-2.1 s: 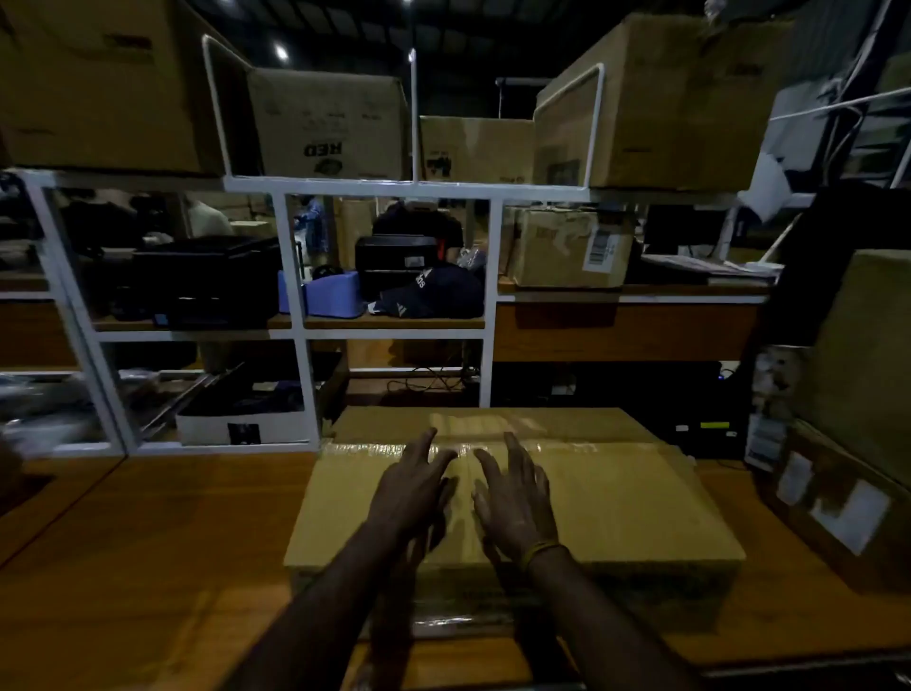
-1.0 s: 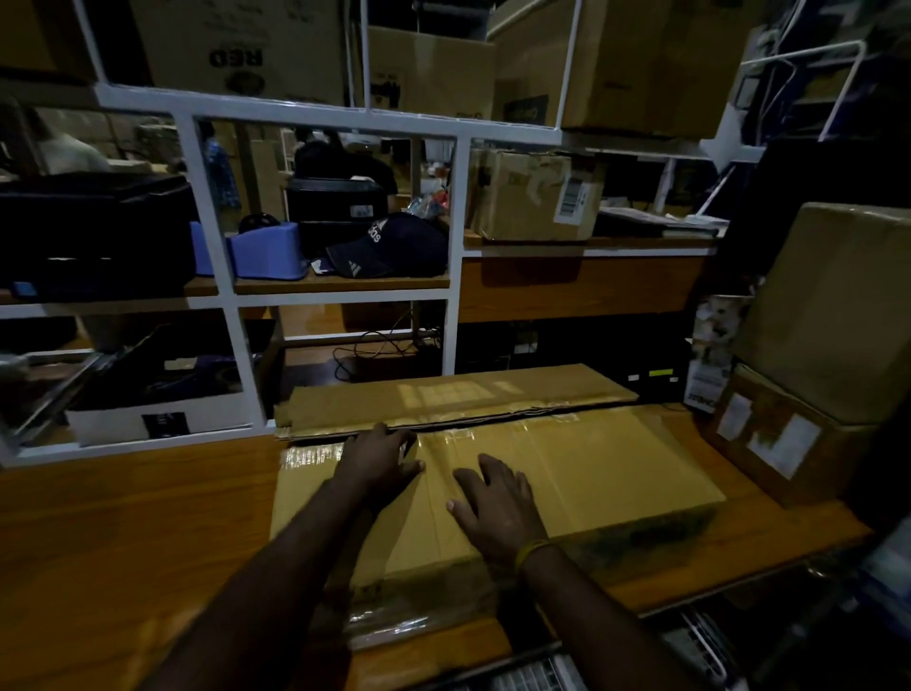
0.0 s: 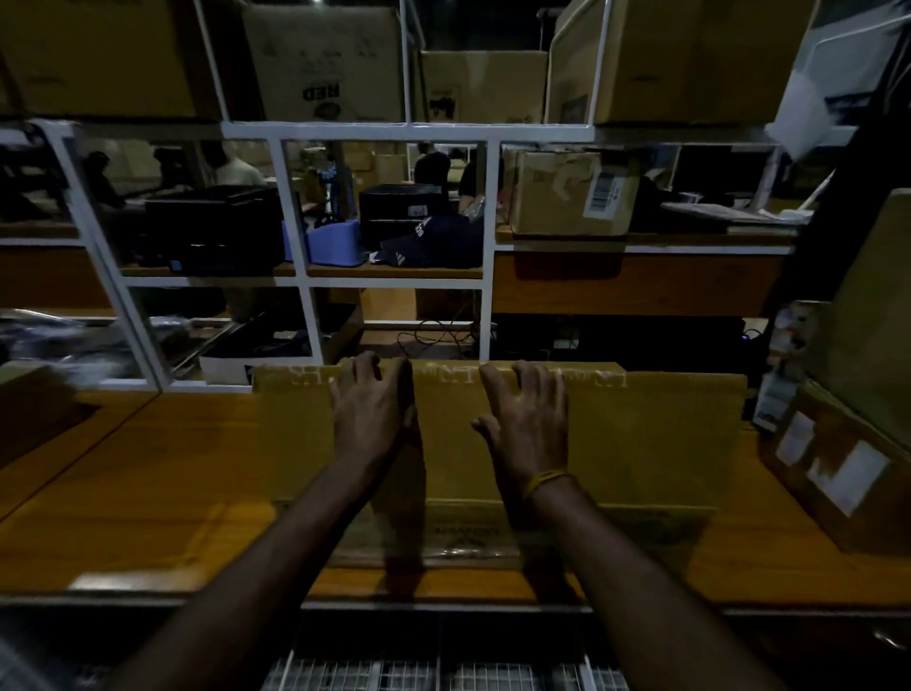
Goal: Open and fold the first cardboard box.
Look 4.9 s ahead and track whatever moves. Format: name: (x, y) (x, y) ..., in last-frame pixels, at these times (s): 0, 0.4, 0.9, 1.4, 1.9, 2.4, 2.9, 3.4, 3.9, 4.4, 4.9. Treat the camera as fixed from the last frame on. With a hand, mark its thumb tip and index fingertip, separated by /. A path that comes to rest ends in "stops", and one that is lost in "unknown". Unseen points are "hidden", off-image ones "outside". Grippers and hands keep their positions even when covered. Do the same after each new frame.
wide shallow brown cardboard box: (491, 467) (482, 481) (467, 514) (478, 508) (487, 495) (492, 485) (494, 486) (498, 502) (490, 514) (487, 522) (484, 511)
left hand: (413, 410)/(400, 365) (419, 429)/(402, 418) (421, 591)/(414, 568) (420, 679)/(431, 577) (434, 593)/(446, 503) (441, 541)/(444, 508) (444, 535)/(439, 497) (450, 569)/(442, 527) (449, 597)/(442, 563) (452, 526)/(466, 465) (470, 485)/(469, 410)
right hand: (480, 423)/(493, 367) (490, 456)/(504, 425) (481, 574)/(493, 578) (470, 613)/(493, 553) (505, 575)/(504, 493) (506, 542)/(503, 495) (502, 544)/(503, 497) (482, 530)/(531, 535) (484, 539)/(513, 550) (485, 504)/(482, 455) (492, 485)/(490, 417)

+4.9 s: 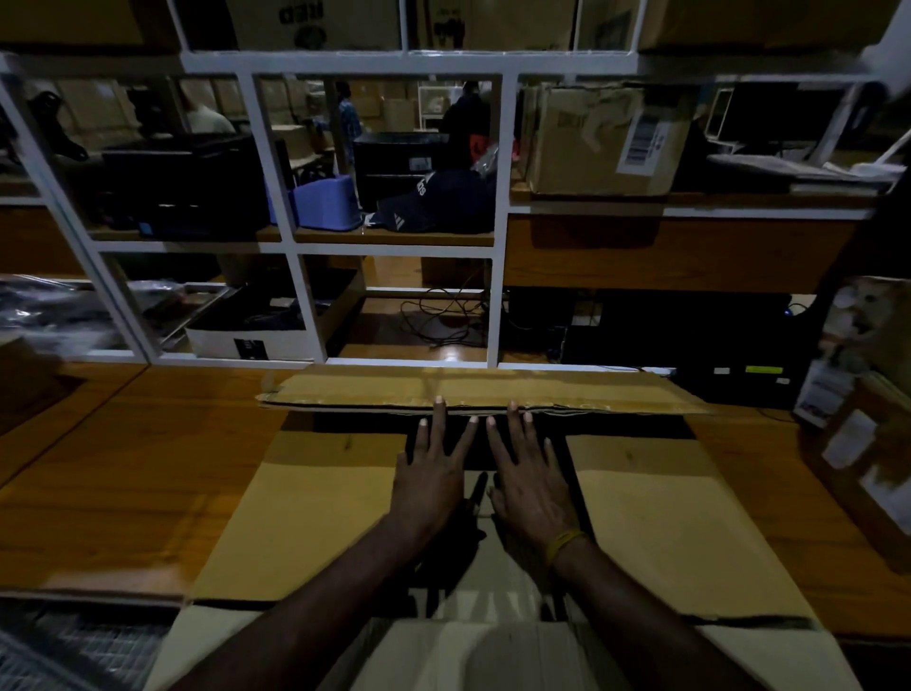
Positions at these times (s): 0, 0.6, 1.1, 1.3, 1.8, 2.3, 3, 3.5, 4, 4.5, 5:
wide shallow brown cardboard box: (487, 527) (477, 443) (475, 432) (476, 436) (478, 437) (477, 451) (471, 482) (473, 482) (476, 520) (500, 504) (527, 501)
left hand: (472, 495)/(472, 410) (457, 359)/(462, 296) (449, 376)/(456, 335) (445, 376)/(454, 343) (443, 386)/(450, 350) (447, 393)/(459, 351) (445, 393)/(450, 376) (486, 428)/(492, 389) (580, 462)/(584, 424) (699, 473)/(691, 389) (725, 543)/(792, 482)
right hand: (497, 493)/(497, 418) (497, 360)/(484, 299) (499, 388)/(488, 340) (503, 388)/(491, 347) (511, 394)/(494, 346) (506, 397)/(496, 354) (504, 399)/(501, 379) (512, 437)/(513, 388) (592, 489)/(606, 424) (712, 460)/(746, 386) (781, 568)/(823, 508)

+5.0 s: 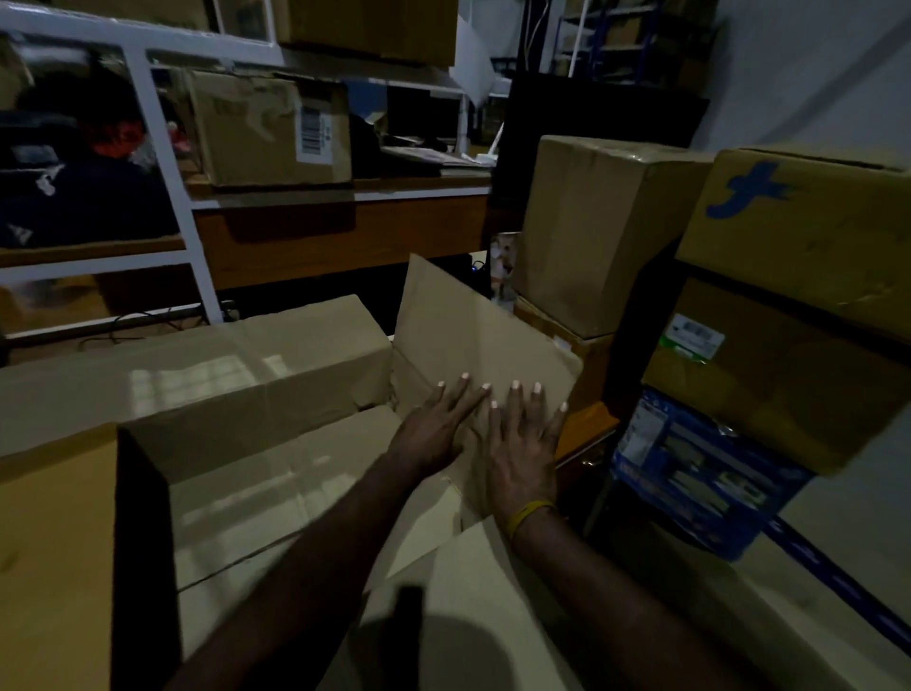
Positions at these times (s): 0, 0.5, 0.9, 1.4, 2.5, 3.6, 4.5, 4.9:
wide shallow brown cardboard box: (299, 492) (308, 495) (308, 494) (300, 504) (308, 551) (159, 558) (179, 579) (180, 594)
left hand: (460, 445)/(483, 382) (476, 453)/(491, 414) (480, 445)/(489, 425) (478, 446)/(487, 426) (115, 687)/(52, 629) outside outside outside
right hand: (488, 443)/(498, 391) (506, 462)/(513, 444) (491, 488)/(500, 476) (494, 467)/(497, 462) (142, 629)/(132, 550) outside outside outside

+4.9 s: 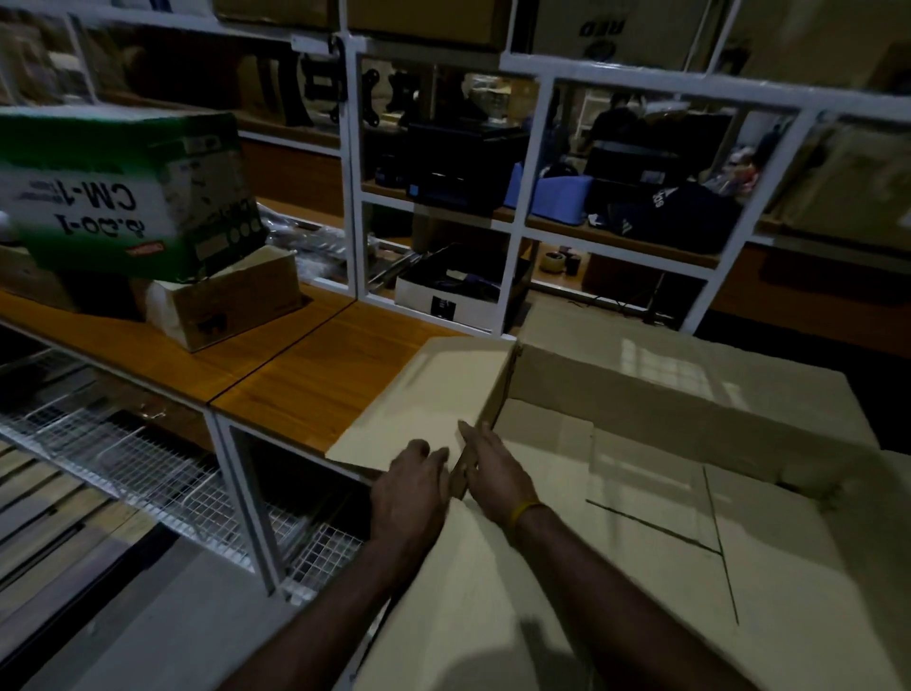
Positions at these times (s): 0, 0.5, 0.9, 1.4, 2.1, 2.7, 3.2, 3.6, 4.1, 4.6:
wide shallow brown cardboard box: (641, 506) (675, 549) (700, 599) (679, 612) (564, 524) (496, 526) (383, 568) (231, 587) (123, 560) (126, 487)
left hand: (442, 463)/(441, 444) (421, 489)/(445, 459) (435, 529)/(462, 499) (451, 524)/(482, 503) (448, 452)/(498, 435) (414, 503)/(457, 474) (283, 606)/(331, 546) outside/(179, 638) outside/(87, 659) (91, 653)/(106, 580)
right hand: (465, 464)/(460, 428) (429, 488)/(455, 496) (440, 549)/(465, 528) (434, 563)/(473, 539) (417, 530)/(485, 506) (405, 645)/(464, 588) outside outside outside (180, 678)/(216, 621)

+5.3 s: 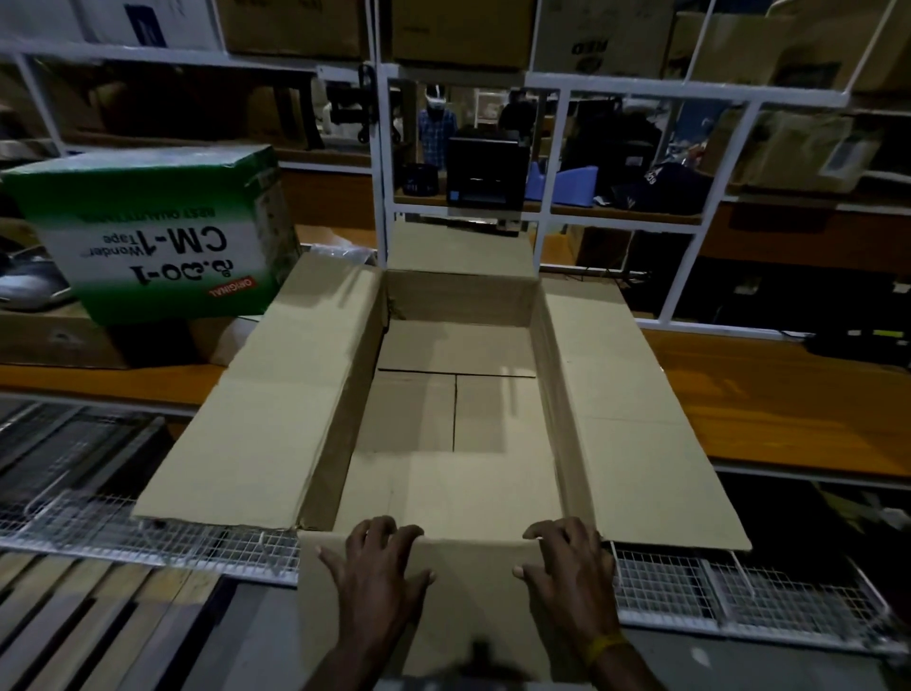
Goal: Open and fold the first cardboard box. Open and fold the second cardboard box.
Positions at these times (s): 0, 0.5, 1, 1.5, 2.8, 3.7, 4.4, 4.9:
wide shallow brown cardboard box: (453, 425) (449, 416) (449, 398) (450, 383) (574, 345) stops
left hand: (436, 607)/(421, 549) (423, 535)/(410, 493) (426, 489)/(417, 448) (426, 445)/(426, 414) (601, 460)/(604, 418) outside outside outside
right hand: (516, 574)/(526, 541) (507, 538)/(519, 508) (501, 501)/(511, 468) (499, 459)/(497, 431) (632, 470)/(645, 429) outside outside outside

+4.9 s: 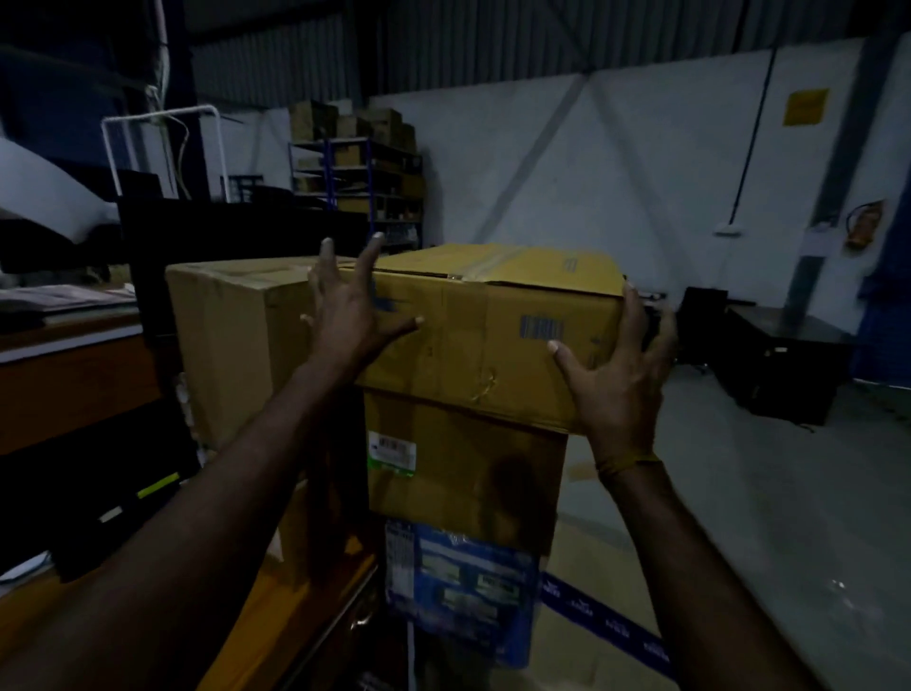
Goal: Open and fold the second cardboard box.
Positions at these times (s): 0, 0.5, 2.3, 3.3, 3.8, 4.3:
yellow cardboard box with blue logo: (484, 331) (486, 334) outside outside outside outside
left hand: (417, 321)/(375, 240) (397, 390)/(355, 326) unknown
right hand: (555, 344)/(629, 290) (548, 401)/(633, 359) outside outside unknown

